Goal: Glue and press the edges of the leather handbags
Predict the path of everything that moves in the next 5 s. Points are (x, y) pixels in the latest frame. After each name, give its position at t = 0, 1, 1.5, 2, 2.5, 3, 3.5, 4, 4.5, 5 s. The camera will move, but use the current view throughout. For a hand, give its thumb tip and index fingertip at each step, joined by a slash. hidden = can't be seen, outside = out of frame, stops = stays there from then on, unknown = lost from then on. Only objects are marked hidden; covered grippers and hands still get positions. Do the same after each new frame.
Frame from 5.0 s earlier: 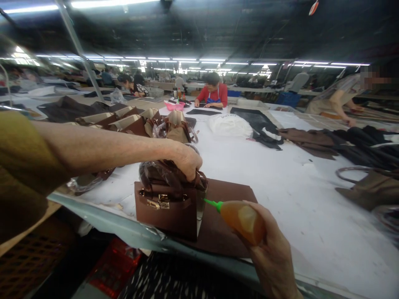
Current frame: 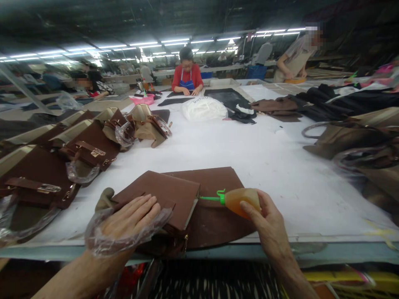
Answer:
amber glue bottle with green nozzle: (241, 202) (231, 200) (229, 200) (231, 203) (230, 206) (229, 208) (230, 203) (226, 218) (222, 216) (211, 210)
left hand: (143, 223)/(160, 211) (144, 242)/(157, 218) (138, 234)/(155, 214) unknown
right hand: (244, 201)/(248, 191) (231, 199)/(238, 189) (226, 201)/(236, 189) (229, 201)/(237, 191) (231, 203)/(236, 196) (230, 206)/(235, 196) (229, 200)/(234, 193) (226, 214)/(229, 205) (221, 213)/(222, 204) (210, 206)/(210, 199)

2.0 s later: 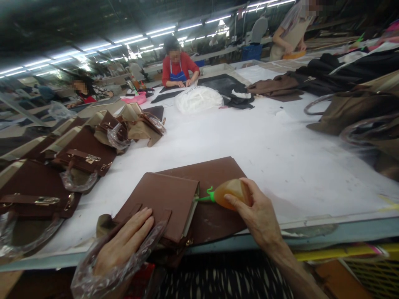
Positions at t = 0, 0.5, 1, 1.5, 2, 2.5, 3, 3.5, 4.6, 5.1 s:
brown leather handbag: (159, 210) (160, 211) (160, 211) (160, 212) (160, 212) (155, 213) (155, 215) (154, 217) (117, 212) (155, 195)
amber glue bottle with green nozzle: (231, 194) (231, 198) (230, 200) (230, 194) (227, 211) (222, 209) (210, 205) (211, 211) hidden (236, 141)
right hand: (228, 193)/(237, 181) (231, 195)/(236, 186) (230, 198)/(235, 186) (229, 192)/(234, 183) (226, 208)/(230, 197) (221, 207)/(222, 196) (208, 201)/(208, 193) (212, 205)/(212, 199) unknown

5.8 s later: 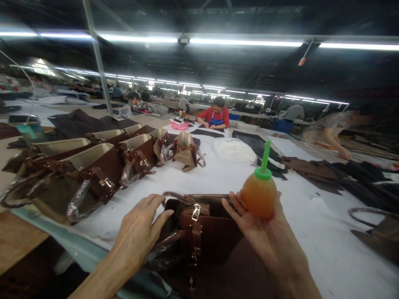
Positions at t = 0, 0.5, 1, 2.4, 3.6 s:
brown leather handbag: (203, 228) (202, 231) (202, 232) (194, 231) (201, 231)
left hand: (174, 213)/(174, 205) (194, 223)/(199, 209) (194, 218)/(196, 209) (146, 227)/(144, 207) (192, 216)/(180, 198)

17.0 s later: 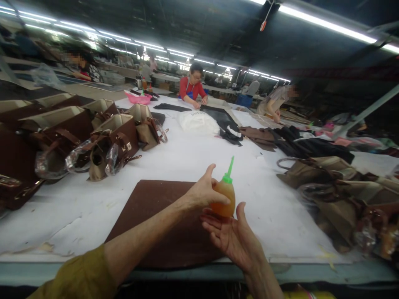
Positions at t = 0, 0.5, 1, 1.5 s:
amber glue bottle with green nozzle: (223, 198) (212, 193) stops
left hand: (229, 201)/(213, 164) (217, 198)/(208, 170) (190, 207)/(183, 187) (157, 251)/(154, 222)
right hand: (237, 202)/(208, 209) (295, 237)/(237, 217) (307, 254)/(243, 221) (214, 284)/(232, 227)

